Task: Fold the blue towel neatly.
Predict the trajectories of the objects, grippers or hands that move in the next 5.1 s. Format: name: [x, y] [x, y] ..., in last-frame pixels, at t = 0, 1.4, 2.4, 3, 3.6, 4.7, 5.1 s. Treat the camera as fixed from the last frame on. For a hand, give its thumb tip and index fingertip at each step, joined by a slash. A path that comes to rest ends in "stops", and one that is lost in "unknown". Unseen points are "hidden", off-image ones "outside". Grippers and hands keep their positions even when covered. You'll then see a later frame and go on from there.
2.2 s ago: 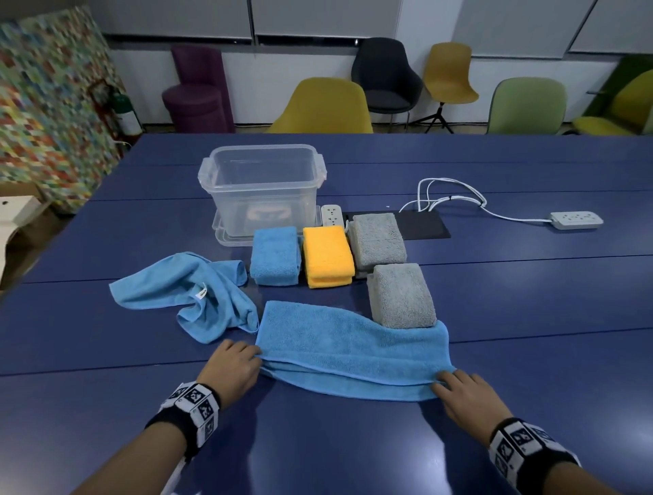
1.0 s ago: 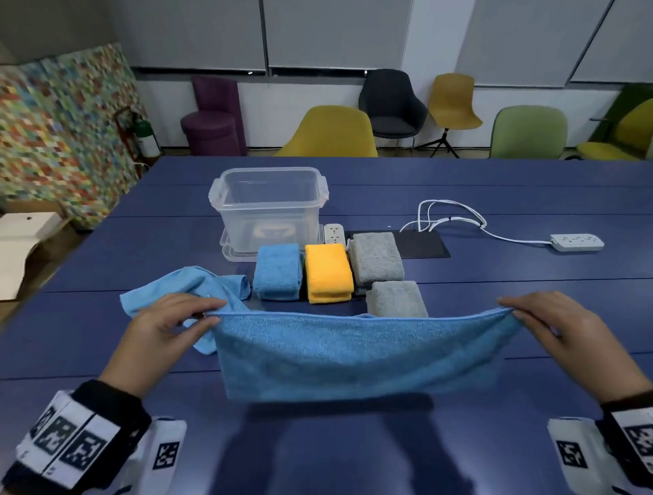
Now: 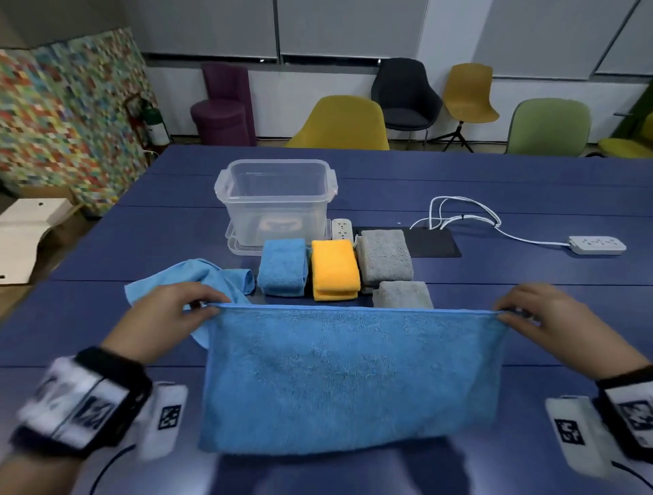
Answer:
blue towel: [352, 376] [352, 392] [353, 391] [355, 388] [332, 375] [366, 379] [352, 377]
left hand: [220, 309]/[238, 306] [221, 428]/[250, 399] [299, 370]/[283, 363] [269, 370]/[255, 372] [254, 350]/[236, 330] [337, 379]/[335, 356] [311, 357]/[299, 368]
right hand: [490, 313]/[487, 316] [481, 464]/[454, 420] [413, 398]/[418, 365] [330, 397]/[329, 356] [293, 368]/[302, 346] [352, 387]/[343, 372] [335, 361]/[335, 365]

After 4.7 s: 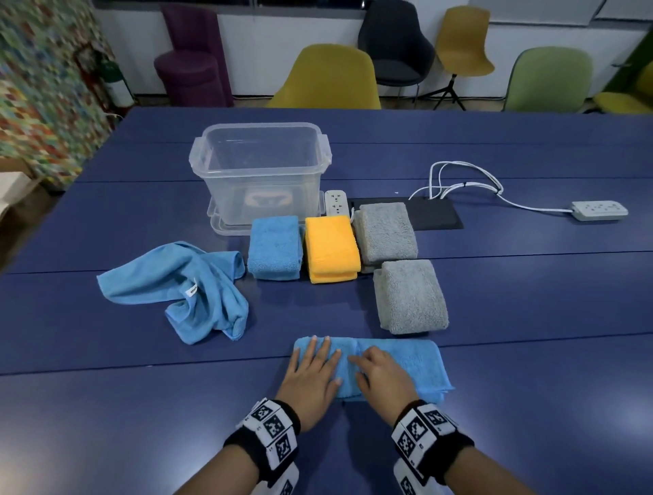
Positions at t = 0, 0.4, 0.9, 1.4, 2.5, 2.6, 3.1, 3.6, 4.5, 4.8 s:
blue towel: [371, 367] [358, 368] [366, 382] [371, 401] [271, 241] [265, 218] [275, 239] [271, 234] stops
blue towel with white tag: [182, 287] [182, 287] [182, 287] [182, 287] [182, 287] [182, 287] [182, 287] [188, 285] [308, 385] [317, 403]
left hand: [341, 371]/[337, 344] [313, 350]/[299, 359] [349, 367]/[359, 355] [388, 387]/[363, 383] [258, 234]/[234, 224] [252, 210]/[232, 205] [270, 234]/[259, 231] [219, 286]/[203, 273] [251, 350]/[252, 318] [307, 341]/[295, 350]
right hand: [356, 376]/[346, 359] [338, 351]/[337, 354] [373, 388]/[369, 372] [391, 387]/[395, 376] [302, 227]/[295, 226] [282, 213]/[286, 203] [280, 276]/[281, 253] [291, 247]/[286, 238] [351, 349]/[345, 337] [327, 348]/[328, 310]

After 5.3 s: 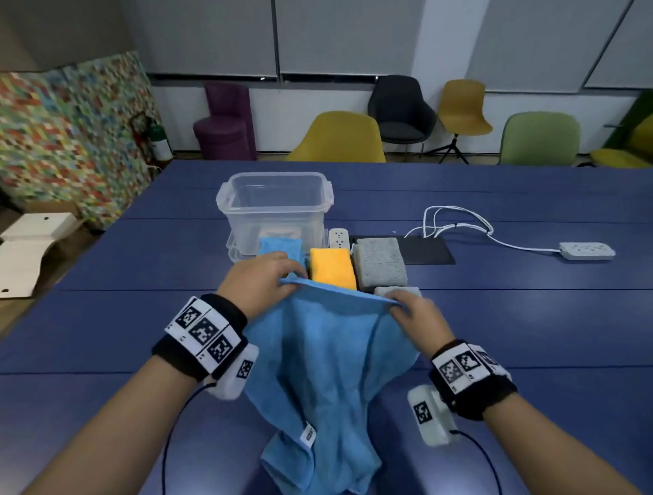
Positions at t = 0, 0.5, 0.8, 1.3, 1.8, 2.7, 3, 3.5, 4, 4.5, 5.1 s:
blue towel with white tag: [326, 373] [356, 323] [375, 269] [362, 360] [360, 382] [348, 350] [323, 344] [344, 304] [325, 335] [319, 362] [323, 328]
left hand: [301, 275]/[305, 270] [235, 242]/[249, 233] [143, 134]/[178, 130] [266, 276]/[276, 272] [245, 420]/[260, 403] [266, 300]/[269, 299] [238, 291]/[238, 291] [243, 264]/[249, 262] [238, 267]/[250, 264] [319, 290]/[322, 288] [208, 252]/[229, 241]
right hand: [390, 303]/[385, 300] [488, 295]/[479, 292] [631, 199]/[594, 180] [477, 288]/[476, 286] [454, 446]/[443, 426] [327, 359]/[332, 356] [395, 353]/[390, 356] [446, 295]/[436, 291] [498, 307]/[502, 306] [324, 331]/[316, 303] [437, 353]/[442, 356]

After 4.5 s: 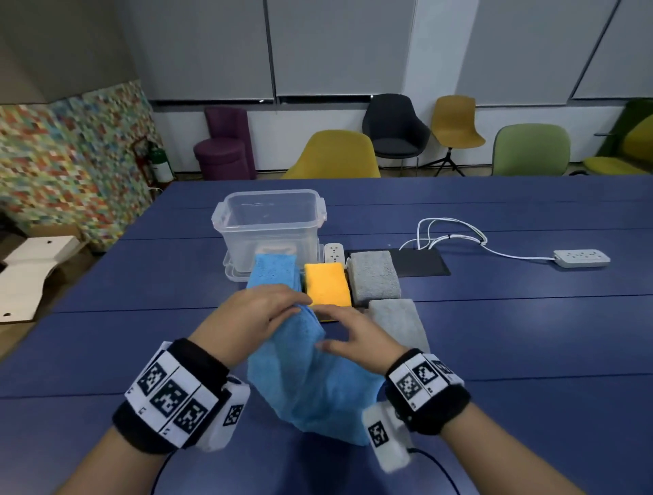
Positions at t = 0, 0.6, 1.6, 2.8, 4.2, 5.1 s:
blue towel with white tag: [308, 378] [312, 344] [357, 387] [362, 404] [366, 405] [351, 399]
left hand: [303, 305]/[309, 303] [197, 272]/[217, 260] [270, 333]/[269, 325] [338, 376]/[334, 358] [272, 378]/[264, 380] [288, 377]/[286, 357]
right hand: [313, 347]/[305, 318] [428, 365]/[432, 368] [453, 341]/[445, 340] [363, 398]/[358, 390] [464, 400]/[470, 410] [428, 404]/[430, 389]

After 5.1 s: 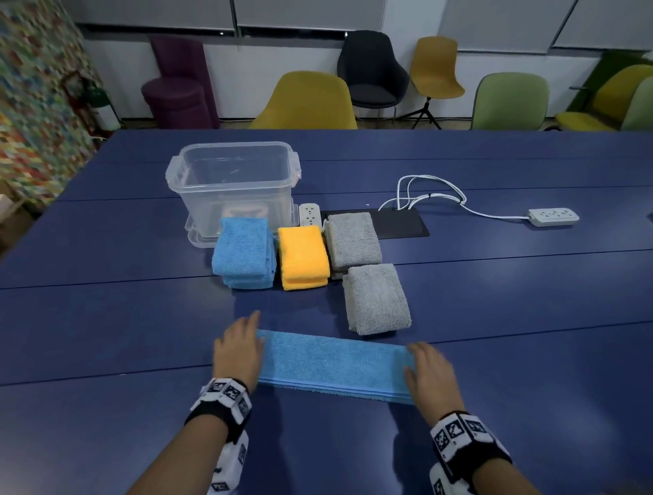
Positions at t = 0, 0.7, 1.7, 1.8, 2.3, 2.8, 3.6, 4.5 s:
blue towel with white tag: [335, 365] [335, 365] [313, 359] [321, 359] [322, 359] [322, 356] [355, 373] [321, 360]
left hand: [264, 348]/[261, 329] [255, 351]/[233, 332] [269, 329]/[262, 311] [292, 332]/[286, 315] [273, 336]/[261, 315] [285, 337]/[269, 327] [351, 347]/[341, 343] [308, 327]/[304, 335]
right hand: [407, 367]/[409, 352] [393, 370]/[399, 361] [290, 310]/[282, 329] [293, 313]/[286, 328] [303, 344]/[308, 343] [306, 355]/[297, 350] [371, 361]/[370, 354] [323, 338]/[327, 333]

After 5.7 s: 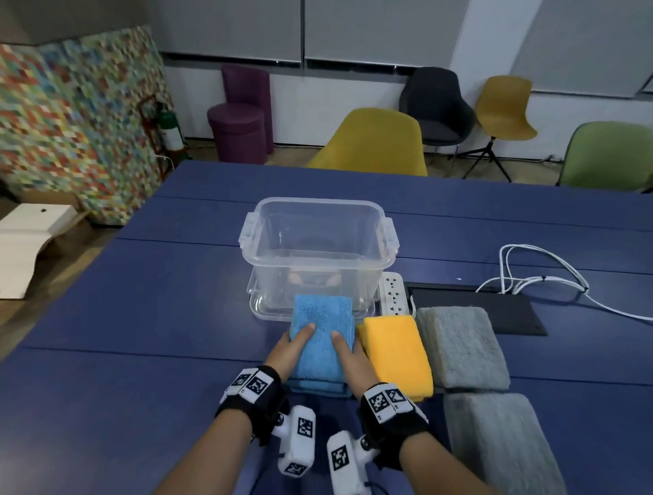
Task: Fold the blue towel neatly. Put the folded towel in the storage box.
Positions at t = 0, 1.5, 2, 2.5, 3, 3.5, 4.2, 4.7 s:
blue towel: [318, 385] outside outside outside stops
blue towel with white tag: [321, 337] [399, 473] [420, 422] [422, 414] stops
folded blue towel: [319, 393] outside outside outside stops
clear plastic storage box: [319, 254] [319, 254] [319, 254] [320, 260] [320, 261] [330, 229] outside outside
left hand: [314, 325]/[313, 326] [415, 480]/[393, 460] [422, 407]/[402, 404] [259, 268]/[257, 280] [253, 237]/[237, 233] [244, 220]/[243, 214] unknown
right hand: [328, 331]/[332, 327] [436, 419]/[401, 441] [475, 386]/[438, 403] [449, 253]/[447, 256] [382, 242]/[393, 243] [422, 224]/[421, 212] outside outside

